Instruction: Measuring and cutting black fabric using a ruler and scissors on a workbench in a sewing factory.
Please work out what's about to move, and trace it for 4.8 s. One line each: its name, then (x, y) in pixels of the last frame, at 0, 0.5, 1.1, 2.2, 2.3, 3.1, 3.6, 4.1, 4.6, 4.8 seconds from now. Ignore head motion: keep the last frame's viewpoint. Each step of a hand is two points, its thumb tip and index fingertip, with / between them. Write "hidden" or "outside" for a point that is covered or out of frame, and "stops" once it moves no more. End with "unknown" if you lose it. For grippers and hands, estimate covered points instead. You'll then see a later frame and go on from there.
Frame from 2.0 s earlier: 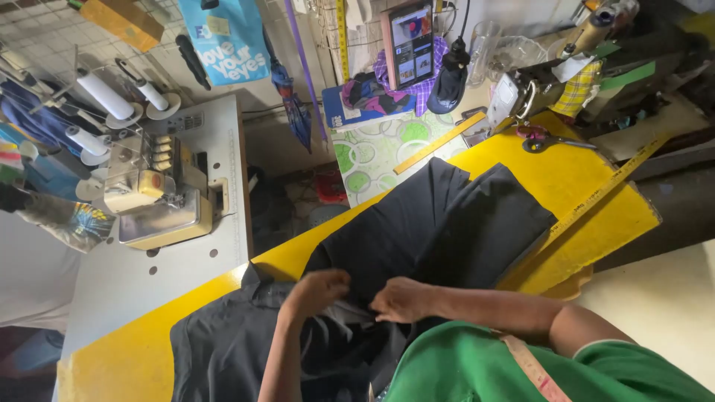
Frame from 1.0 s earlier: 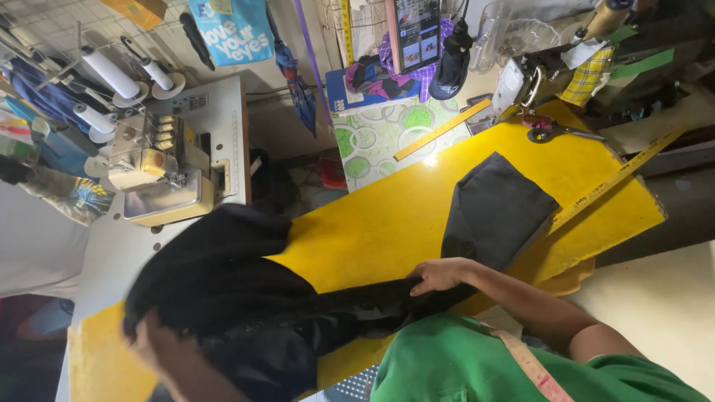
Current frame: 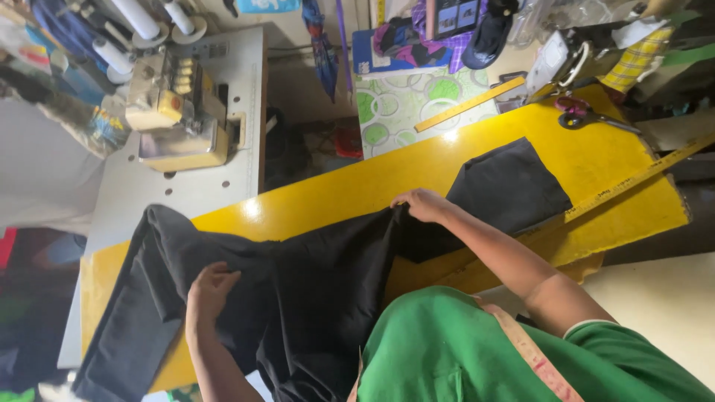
black trousers: (307, 279) (307, 292) (304, 289) (325, 253) (319, 250) (328, 250) (321, 250) (312, 250) stops
left hand: (242, 274)/(226, 267) (360, 388)/(340, 357) (332, 382)/(319, 380) (219, 238)/(190, 217) (266, 253)/(254, 235) (325, 283)/(315, 269) (326, 273)/(317, 257) (331, 266)/(321, 251) (333, 256)/(321, 242) (335, 257)/(324, 242)
right hand: (417, 207)/(391, 209) (424, 209)/(396, 207) (418, 209)/(398, 202) (385, 206)/(370, 184) (397, 217)/(381, 198) (480, 201)/(498, 176) (555, 175)/(572, 154) (583, 156)/(588, 151) (589, 167)/(603, 157) (577, 160)/(592, 145)

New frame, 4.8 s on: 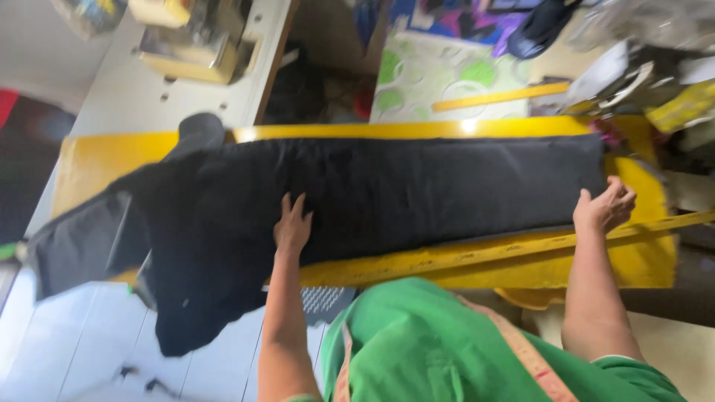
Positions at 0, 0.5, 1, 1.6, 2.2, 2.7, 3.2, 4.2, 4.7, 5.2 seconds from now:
black trousers: (296, 195) (296, 195) (286, 215) (294, 215) (296, 208) (299, 209) (302, 203) (300, 204) (299, 198) (309, 204)
left hand: (310, 213)/(304, 195) (232, 284)/(231, 284) (222, 304)/(169, 313) (203, 290)/(189, 295) (297, 257)/(297, 261) (315, 254)/(311, 254) (300, 253)/(295, 261) (314, 261)/(312, 256) (303, 247)/(303, 242) (311, 262)/(310, 261)
right hand: (587, 190)/(609, 180) (379, 240)/(369, 225) (361, 237)/(359, 210) (332, 266)/(325, 254) (319, 249)/(320, 244) (317, 252)/(318, 248) (316, 258)/(316, 245) (321, 243)/(319, 240) (320, 240)/(317, 238) (358, 255)/(352, 253)

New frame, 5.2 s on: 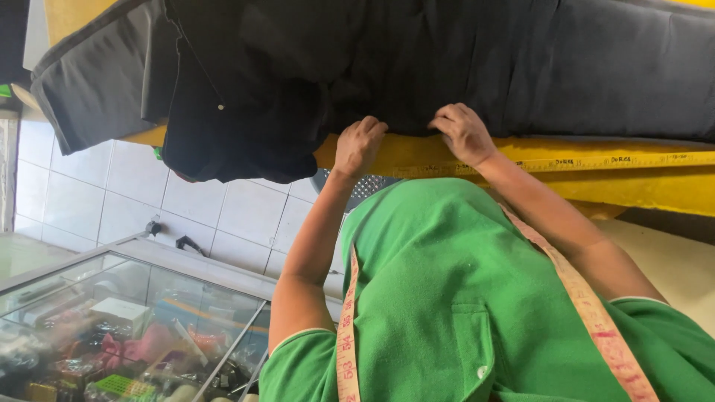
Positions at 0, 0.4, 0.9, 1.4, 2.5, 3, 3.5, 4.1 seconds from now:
black trousers: (357, 65) (365, 76) (363, 74) (353, 56) (372, 42) (372, 59) (369, 68) (359, 64)
left hand: (383, 132)/(383, 130) (358, 141)/(363, 136) (363, 121)/(364, 120) (365, 115)/(367, 105) (388, 96)/(389, 97) (386, 130)/(389, 130) (405, 143)/(421, 135) (371, 152)/(391, 127)
right hand: (439, 130)/(434, 127) (478, 133)/(473, 136) (436, 132)/(427, 120) (404, 101)/(398, 99) (451, 94)/(448, 95) (450, 126)/(450, 128) (446, 132)/(449, 135) (443, 151)/(444, 132)

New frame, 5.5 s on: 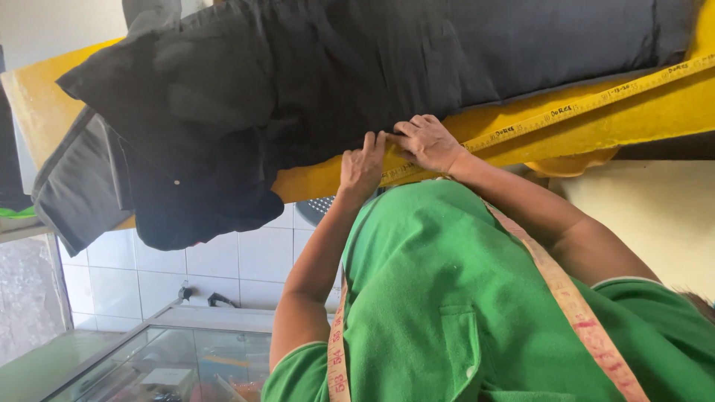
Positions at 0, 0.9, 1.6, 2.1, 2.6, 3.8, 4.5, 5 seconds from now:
black trousers: (318, 84) (325, 84) (371, 68) (368, 73) (373, 68) (373, 68) (358, 73) (355, 65)
long yellow wooden ruler: (547, 117) (547, 117) (547, 117) (547, 117) (546, 123) (505, 135) (491, 134) (491, 134)
left hand: (372, 158)/(382, 133) (362, 166)/(383, 138) (384, 151)/(390, 137) (375, 158)/(386, 139) (429, 185)/(431, 159) (385, 182)/(385, 170) (416, 146)/(412, 126) (424, 131)/(412, 116)
right hand: (397, 155)/(387, 138) (472, 119)/(467, 106) (666, 49)/(687, 44) (688, 37)/(706, 38) (714, 73)/(712, 58) (712, 56)/(709, 42) outside outside

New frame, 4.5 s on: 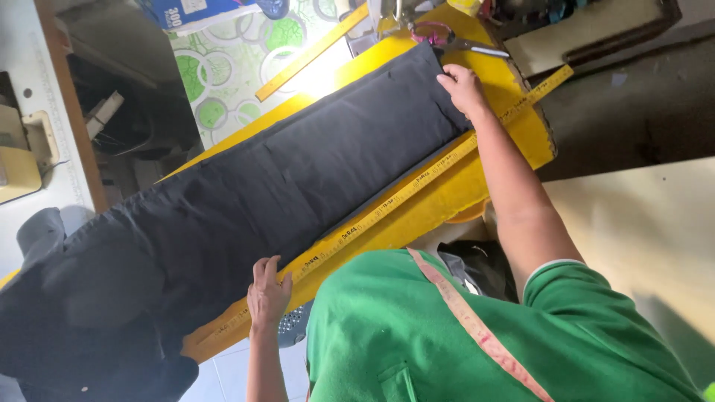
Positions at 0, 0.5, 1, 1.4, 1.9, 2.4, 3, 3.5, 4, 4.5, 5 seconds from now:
pink tape measure: (471, 324) (471, 324) (471, 324) (471, 324) (471, 324) (471, 324) (471, 324) outside outside outside outside
left hand: (288, 274)/(278, 258) (290, 258)/(277, 248) (272, 241)/(256, 234) (270, 240)/(254, 234) (269, 241)/(253, 235) (271, 243)/(254, 233) (256, 261)/(253, 256) (267, 272)/(266, 266) outside (136, 332)/(142, 314) (348, 287)/(351, 274)
right hand: (439, 75)/(441, 69) (432, 71)/(417, 58) (424, 78)/(430, 54) (415, 75)/(442, 27) (395, 87)/(414, 42) (410, 106)/(431, 70) (414, 200)/(422, 171) outside outside outside (377, 280)/(366, 254)

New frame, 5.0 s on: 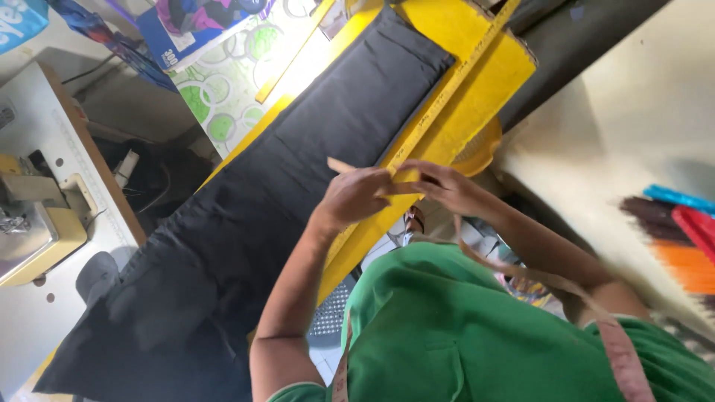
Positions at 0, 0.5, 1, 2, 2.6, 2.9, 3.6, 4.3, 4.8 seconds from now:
black trousers: (240, 234) (240, 234) (240, 234) (240, 234) (240, 234) (240, 234) (240, 234) (240, 234) (278, 163)
pink tape measure: (469, 251) (491, 179) (438, 56) (420, 43) (426, 44) (425, 45) (426, 45) (420, 43) (398, 26)
left hand: (389, 203)/(387, 190) (414, 136)/(409, 139) (396, 41)/(394, 44) (380, 15)/(377, 17) (380, 16)/(370, 18) (379, 18)/(369, 21) (378, 18)/(371, 21) stops
right hand: (413, 183)/(396, 164) (432, 147)/(422, 124) (443, 62)/(442, 63) (438, 56)/(441, 52) (447, 57)/(454, 47) (453, 53)/(455, 52) (452, 55)/(454, 53) (443, 51)/(445, 35) (393, 35)/(398, 33)

